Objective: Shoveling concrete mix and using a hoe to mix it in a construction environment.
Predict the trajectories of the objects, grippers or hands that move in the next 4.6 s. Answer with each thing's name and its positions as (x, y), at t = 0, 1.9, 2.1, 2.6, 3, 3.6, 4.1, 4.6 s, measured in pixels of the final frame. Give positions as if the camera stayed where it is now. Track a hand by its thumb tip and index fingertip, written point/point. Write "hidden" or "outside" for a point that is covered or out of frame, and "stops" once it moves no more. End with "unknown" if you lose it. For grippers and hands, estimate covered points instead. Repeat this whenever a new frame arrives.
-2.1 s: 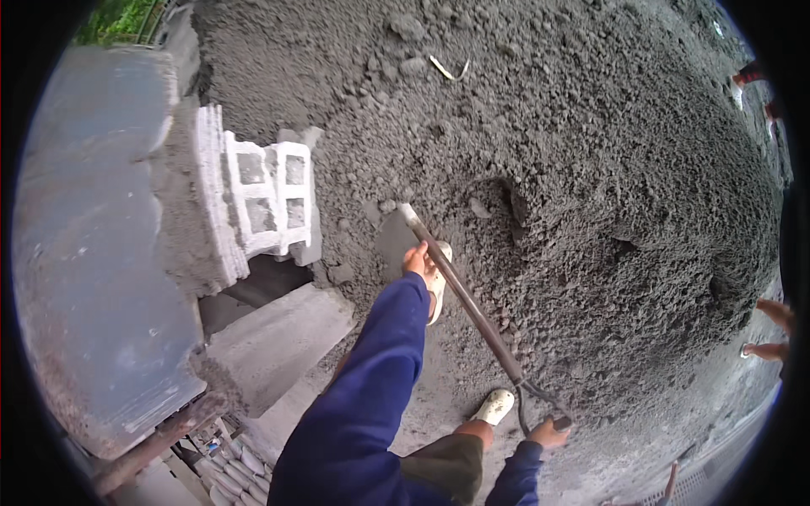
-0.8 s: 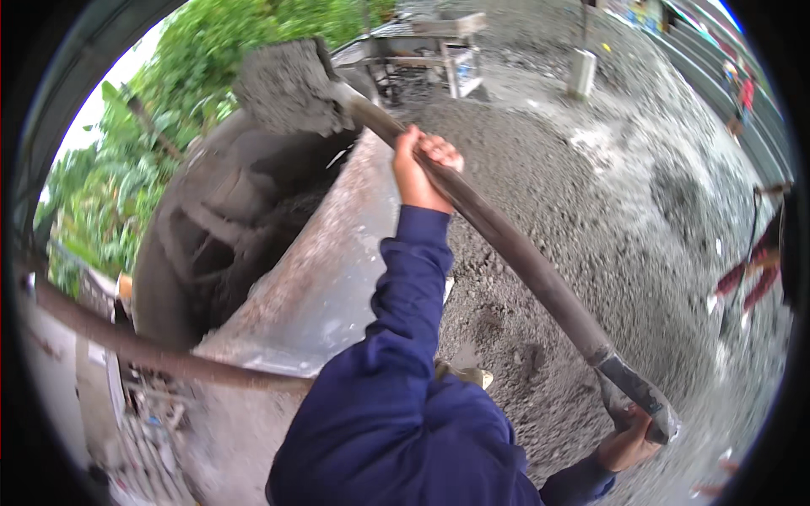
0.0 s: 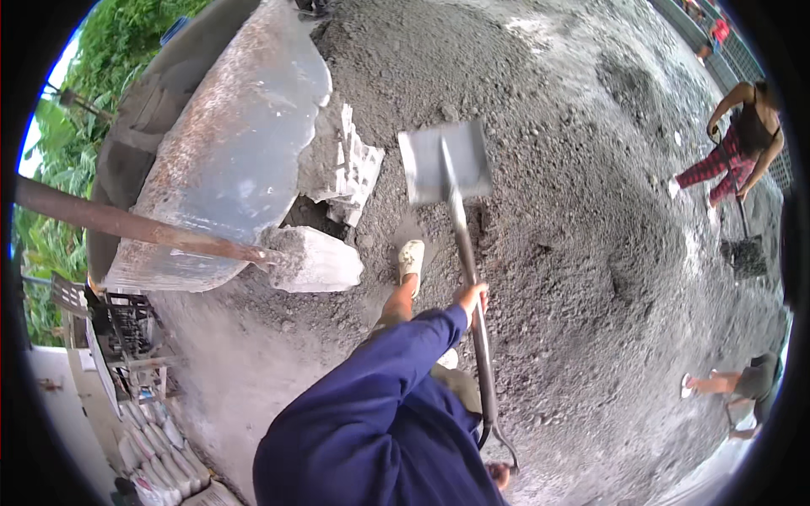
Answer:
metal shovel with D-handle: (468, 268) (312, 103) (408, 133) (447, 242) (435, 222) (412, 156) (322, 39) (388, 121)
left hand: (486, 287)/(483, 297) (294, 30)/(293, 44) (413, 90)/(409, 96) (456, 263)/(454, 266) (441, 213)/(439, 215) (416, 129)/(411, 133) outside (396, 70)/(392, 74)
right hand: (504, 467)/(506, 467) (488, 335)/(502, 328) (478, 347)/(482, 346) (471, 388)/(479, 392) (464, 306)/(465, 311) (448, 290)/(448, 291) (475, 304)/(502, 278) (453, 313)/(456, 312)

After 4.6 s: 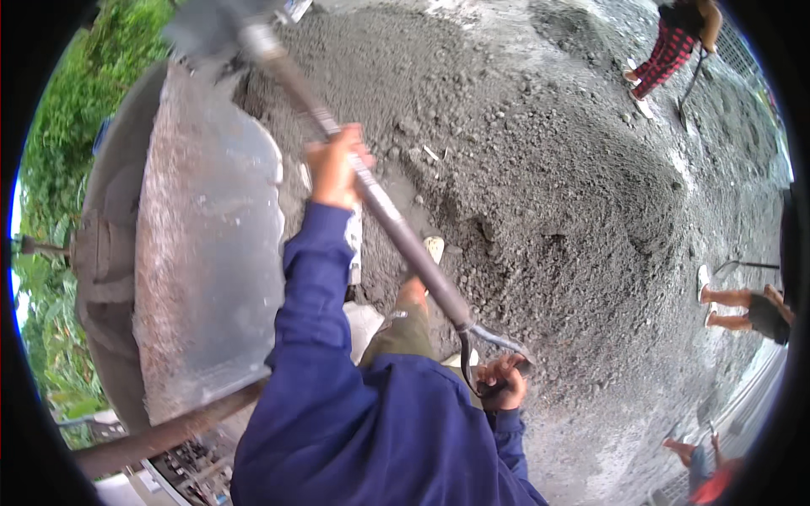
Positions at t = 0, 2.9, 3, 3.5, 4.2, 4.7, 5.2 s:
metal shovel with D-handle: (377, 202) (484, 323) (478, 335) (468, 304) (456, 275) (466, 380) (477, 364)
left hand: (361, 133)/(359, 139) (470, 309)/(469, 310) (469, 320)/(468, 320) (477, 292)/(474, 294) (462, 256)/(459, 260) (470, 369)/(468, 371) (472, 347)/(471, 350)
right hand: (511, 370)/(512, 367) (581, 361)/(583, 361) (570, 386)/(571, 386) (524, 431)/(524, 430) (540, 407)/(537, 407) (510, 490)/(516, 488) (558, 452)/(563, 450)

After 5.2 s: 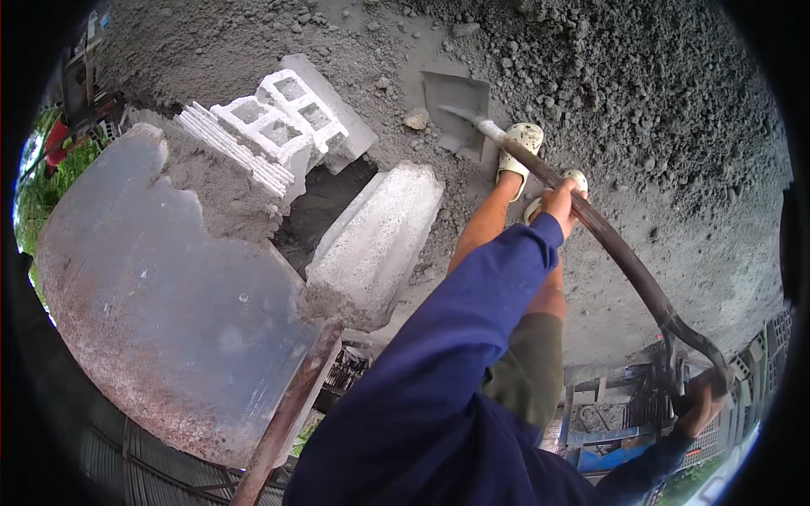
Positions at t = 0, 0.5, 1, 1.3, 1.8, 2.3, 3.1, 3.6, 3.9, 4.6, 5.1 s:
metal shovel with D-handle: (585, 213) (548, 223) (548, 175) (451, 111) (329, 201) (553, 237) (508, 148) (436, 58) (54, 236) (523, 104) (414, 102)
left hand: (567, 180)/(568, 185) (539, 194)/(532, 204) (547, 149)/(539, 155) (394, 37)/(398, 47) (234, 167)/(243, 178) (550, 202)/(540, 202) (497, 123)/(496, 130) (416, 22)/(416, 36) unknown
right hand: (704, 375)/(710, 366) (650, 346)/(650, 347) (654, 341)/(656, 337) (662, 341)/(663, 331) (663, 342)/(662, 322) (626, 402)/(636, 388) (637, 294)/(638, 294) (681, 264)/(675, 253) (694, 301)/(693, 260) (663, 365)/(666, 357) (526, 271)/(534, 264)

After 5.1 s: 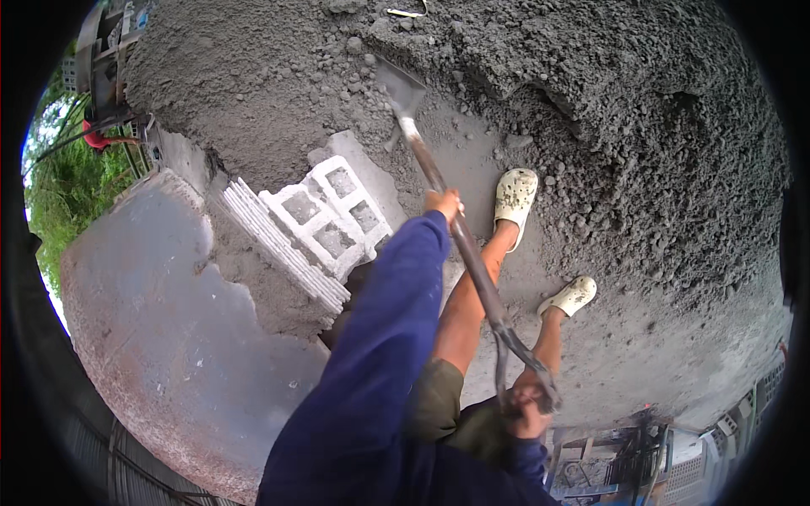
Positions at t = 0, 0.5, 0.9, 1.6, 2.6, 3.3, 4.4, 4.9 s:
metal shovel with D-handle: (458, 234) (449, 214) (372, 223) (411, 273) (455, 168) outside (538, 480) (532, 495)
left hand: (456, 191)/(456, 201) (442, 182)/(437, 187) (347, 161)/(342, 163) (381, 199)/(365, 200) (442, 138)/(436, 151) unknown
right hand: (531, 400)/(537, 392) (534, 375)/(537, 376) (534, 409)/(535, 403) (556, 423)/(560, 415) (603, 311)/(610, 303) outside outside outside

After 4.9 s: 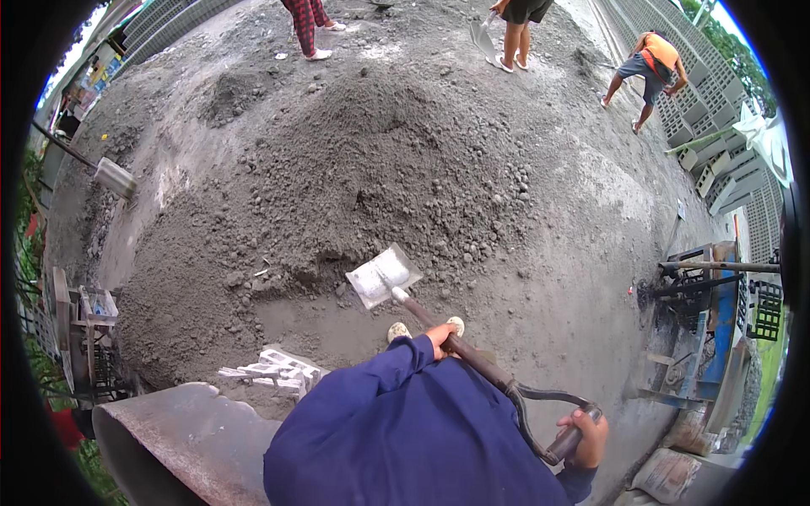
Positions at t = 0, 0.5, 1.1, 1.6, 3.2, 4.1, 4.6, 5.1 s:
metal shovel with D-handle: (456, 345) (467, 312) (556, 367) (540, 397) (527, 414) (515, 378) (501, 304) (471, 310)
left hand: (457, 325)/(462, 330) (479, 306)/(483, 313) (531, 344)/(532, 345) (521, 374)/(515, 369) (537, 411)/(537, 412) (524, 398)/(512, 408) (511, 309)/(513, 320) (446, 282)/(446, 283)
right hand: (580, 414)/(576, 414) (538, 341)/(529, 348) (604, 368)/(587, 381) (583, 423)/(569, 433) (583, 442)/(578, 449) (569, 418)/(563, 425) (551, 327)/(552, 332) (545, 368)/(545, 373)

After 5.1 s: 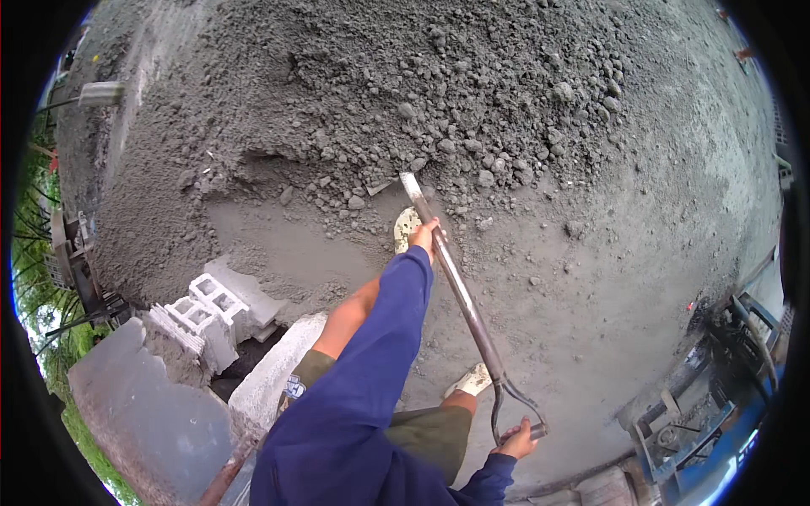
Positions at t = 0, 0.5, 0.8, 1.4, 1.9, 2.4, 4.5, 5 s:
metal shovel with D-handle: (458, 286) (432, 322) (276, 359) hidden (67, 330) (534, 334) (618, 328) (486, 219)
left hand: (435, 219)/(436, 221) (432, 278)/(431, 284) (226, 318)/(229, 332) unknown
right hand: (528, 421)/(525, 426) (520, 492)/(515, 496) (558, 501)/(559, 497) unknown

